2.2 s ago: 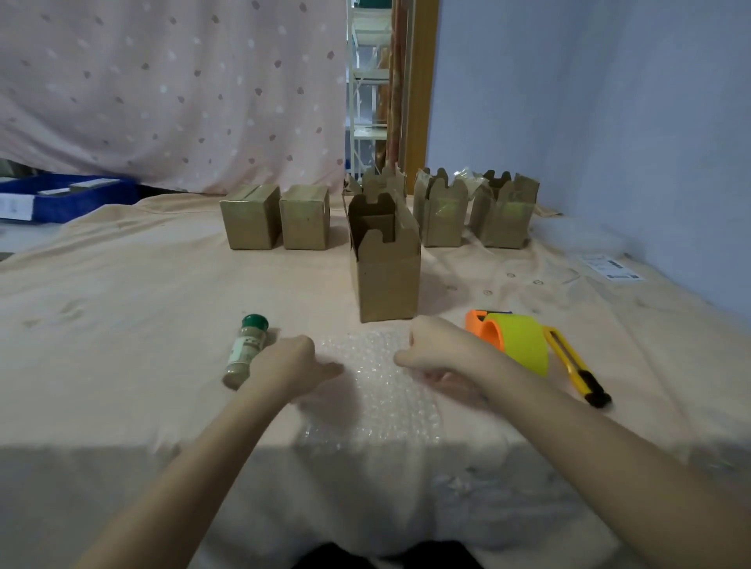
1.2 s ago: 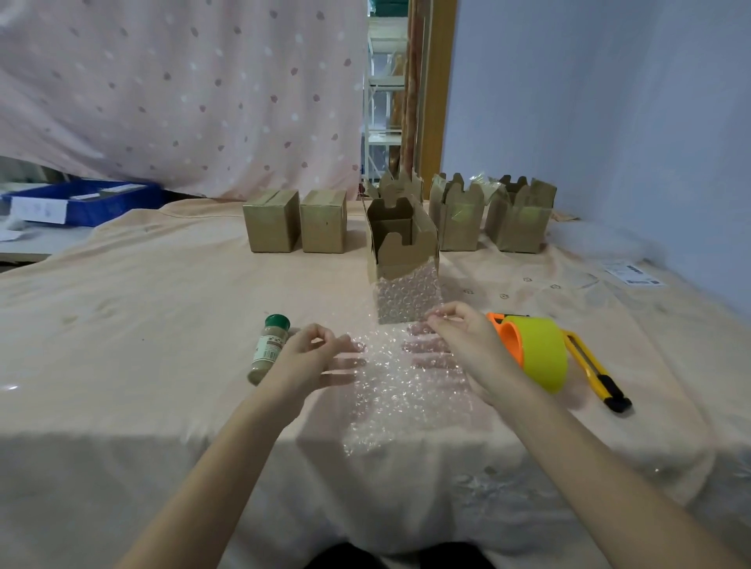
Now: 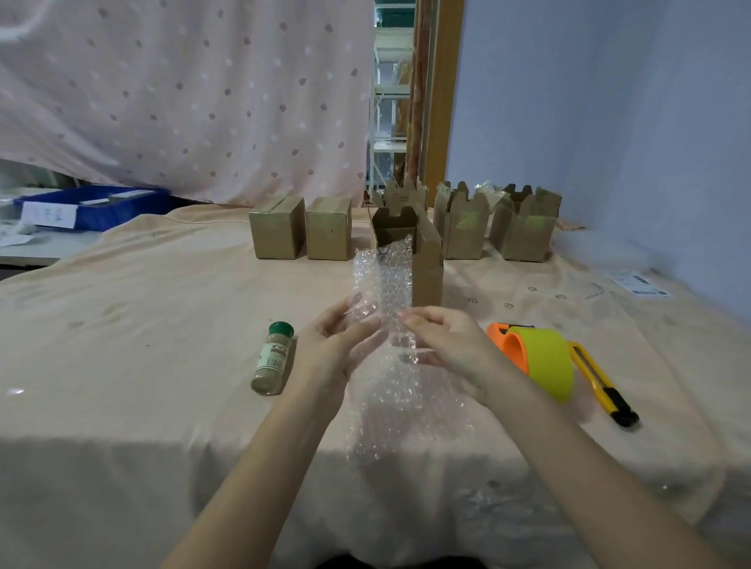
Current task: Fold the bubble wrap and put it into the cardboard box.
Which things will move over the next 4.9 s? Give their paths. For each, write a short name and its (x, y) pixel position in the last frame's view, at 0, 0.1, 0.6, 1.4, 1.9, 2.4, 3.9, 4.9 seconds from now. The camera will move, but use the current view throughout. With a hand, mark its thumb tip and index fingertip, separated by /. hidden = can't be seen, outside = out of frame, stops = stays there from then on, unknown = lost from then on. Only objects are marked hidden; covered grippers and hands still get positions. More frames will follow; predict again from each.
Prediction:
clear bubble wrap sheet: (385, 313) (385, 327) (387, 353) (399, 295) (346, 203) (392, 174) (391, 273) (382, 290)
open brown cardboard box: (410, 262) (410, 262) (410, 262) (410, 262) (409, 267) (406, 272) (408, 278) (409, 300)
left hand: (382, 324)/(362, 295) (380, 331)/(363, 304) (365, 311)/(363, 310) (391, 290)/(413, 229) (327, 209)/(339, 199) (381, 180)/(379, 176) (366, 269)/(364, 257) (361, 281)/(355, 282)
right hand: (395, 312)/(397, 312) (391, 320)/(393, 320) (390, 336)/(391, 324) (401, 289)/(401, 291) (426, 213)/(435, 226) (446, 236)/(435, 228) (403, 255)/(402, 248) (388, 289)/(400, 298)

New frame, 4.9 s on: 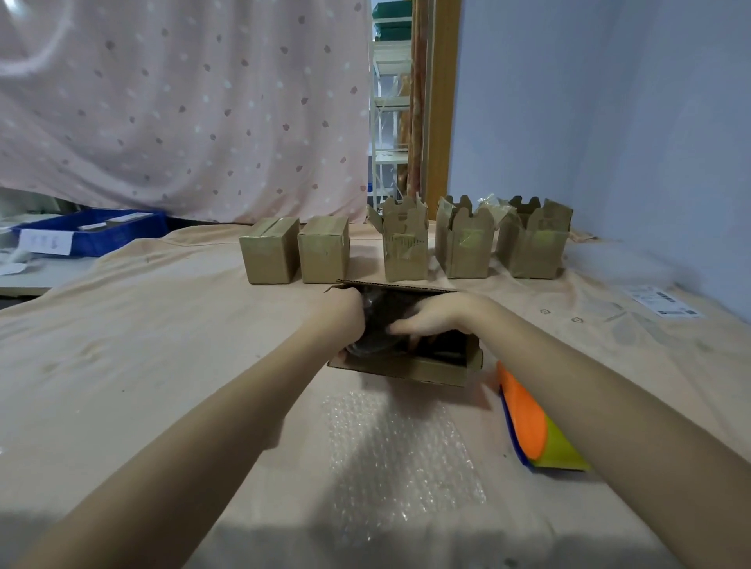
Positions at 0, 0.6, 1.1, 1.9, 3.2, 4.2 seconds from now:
clear bubble wrap sheet: (378, 324) (379, 311) (381, 298) (360, 301) (366, 333) (359, 333)
open brown cardboard box: (407, 336) (407, 322) (410, 301) (408, 314) stops
left hand: (354, 315)/(348, 315) (352, 311)/(323, 278) (354, 286)/(333, 283) (350, 289)/(329, 269) (343, 319)/(348, 283) (345, 321)/(349, 290)
right hand: (383, 324)/(398, 332) (406, 338)/(410, 341) (392, 271)/(416, 302) (355, 321)/(364, 327) (373, 330)/(363, 309) (359, 336)/(346, 317)

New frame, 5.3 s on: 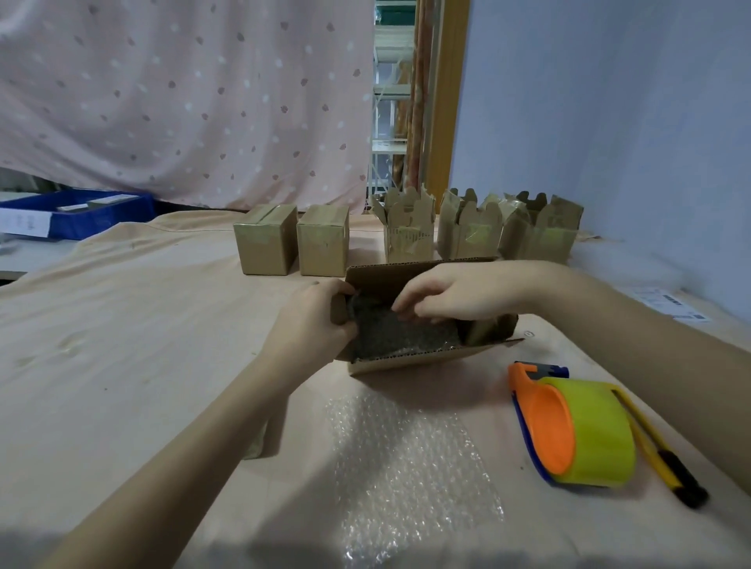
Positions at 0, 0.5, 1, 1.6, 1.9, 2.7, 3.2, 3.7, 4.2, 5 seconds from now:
clear bubble wrap sheet: (408, 473) (408, 473) (406, 458) (416, 501) (415, 484) (403, 450) (389, 509) (390, 483) (404, 481) (386, 487)
open brown cardboard box: (425, 318) (411, 305) (414, 326) stops
left hand: (349, 318)/(353, 283) (345, 254)/(346, 238) (420, 562)/(398, 442) (365, 478)/(340, 462) (360, 478)/(323, 437) (359, 455)/(316, 374) (348, 560)/(358, 525) (341, 467)/(320, 444) (368, 487)/(374, 462) (381, 533)/(359, 474)
right hand: (416, 304)/(387, 309) (422, 320)/(406, 313) (431, 526)/(408, 436) (442, 477)/(455, 445) (447, 481)/(465, 434) (429, 467)/(444, 487) outside/(428, 545) (437, 486)/(465, 516) (433, 479)/(426, 453) (399, 539)/(412, 485)

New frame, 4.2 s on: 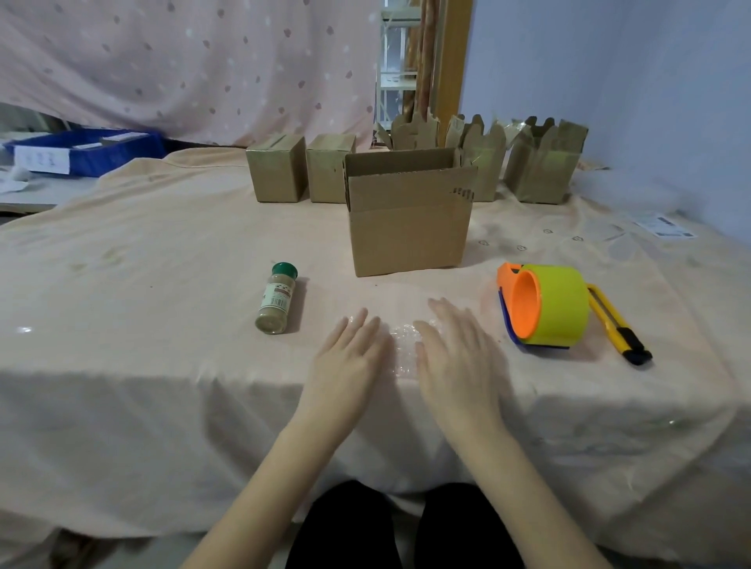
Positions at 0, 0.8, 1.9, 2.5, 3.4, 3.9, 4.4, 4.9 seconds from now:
clear bubble wrap sheet: (401, 348) (387, 354) (414, 288) (424, 199) (415, 195) (475, 95) (440, 122) (424, 169)
left hand: (372, 351)/(377, 337) (381, 378)/(365, 347) (394, 271)/(385, 274) (397, 219)/(394, 216) (429, 172)/(425, 166) (368, 139)/(392, 141) (373, 159)/(387, 161) (359, 147)/(383, 156)
right hand: (424, 343)/(420, 326) (396, 383)/(408, 356) (418, 281)/(418, 284) (433, 220)/(431, 231) (441, 175)/(433, 171) (488, 96)/(496, 105) (452, 123)/(458, 126) (431, 176)/(439, 180)

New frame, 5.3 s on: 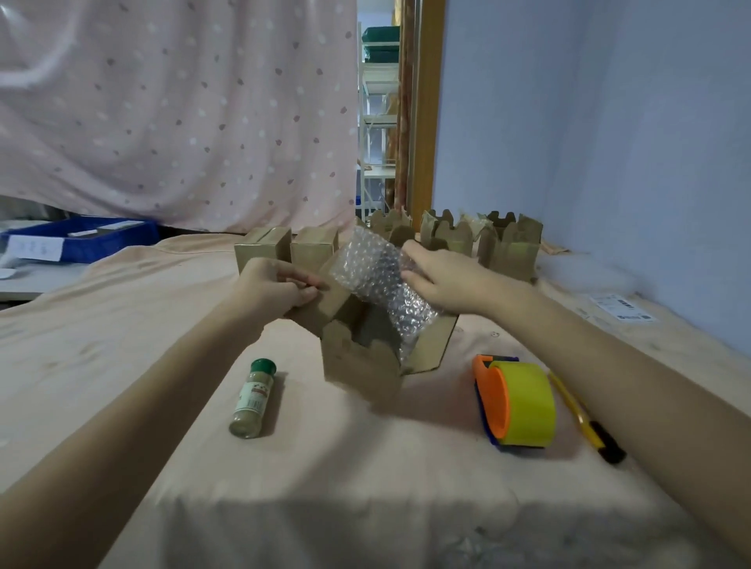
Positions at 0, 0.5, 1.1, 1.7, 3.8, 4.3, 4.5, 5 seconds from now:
clear bubble wrap sheet: (385, 287) (374, 332) (388, 341) (392, 364) hidden hidden (399, 371) (400, 367)
open brown cardboard box: (374, 338) (357, 398) (375, 381) (375, 381) (375, 381) (375, 381) (375, 381) (387, 385)
left hand: (316, 290)/(325, 288) (317, 345)/(303, 336) (391, 302)/(377, 296) (400, 316)/(399, 301) unknown
right hand: (399, 275)/(406, 272) (382, 307)/(382, 301) (406, 308)/(414, 307) (405, 310)/(415, 309) unknown

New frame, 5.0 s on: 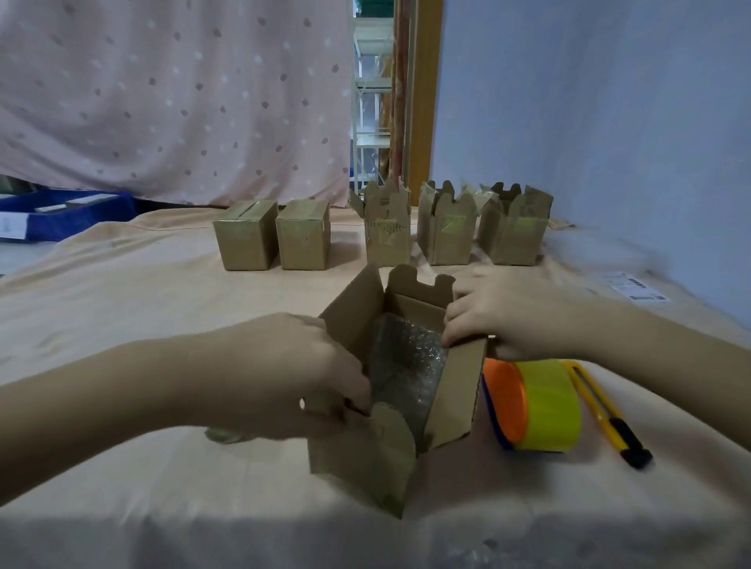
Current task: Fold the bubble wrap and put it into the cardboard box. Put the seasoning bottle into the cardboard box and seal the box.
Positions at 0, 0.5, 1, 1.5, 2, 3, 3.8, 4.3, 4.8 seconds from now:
clear bubble wrap sheet: hidden (323, 343) hidden hidden hidden hidden (362, 406) hidden hidden
clear bubble wrap sheet: (406, 366) (415, 331) hidden hidden hidden hidden (438, 381) (445, 409) (439, 405)
open brown cardboard box: (391, 389) (372, 350) (368, 349) (382, 349) (382, 349) (377, 347) (381, 364) (370, 402) (370, 401)
seasoning bottle with green cap: (225, 434) (225, 434) (225, 434) (217, 403) (160, 450) (261, 280) (355, 410) (395, 425) (385, 420)
left hand: (344, 448)/(361, 428) (278, 313)/(298, 320) (280, 297)/(283, 257) (251, 388)/(229, 395) (187, 463)/(201, 418) (303, 281)/(308, 236) (349, 385)/(368, 337) (369, 409)/(368, 383) (350, 385)/(359, 373)
right hand: (463, 340)/(445, 349) (413, 371)/(419, 358) (362, 323)/(366, 314) (267, 455)/(264, 446) (230, 408)/(220, 392) (413, 252)/(423, 237) (456, 375)/(470, 332) (472, 392)/(477, 423) (475, 389)/(489, 432)

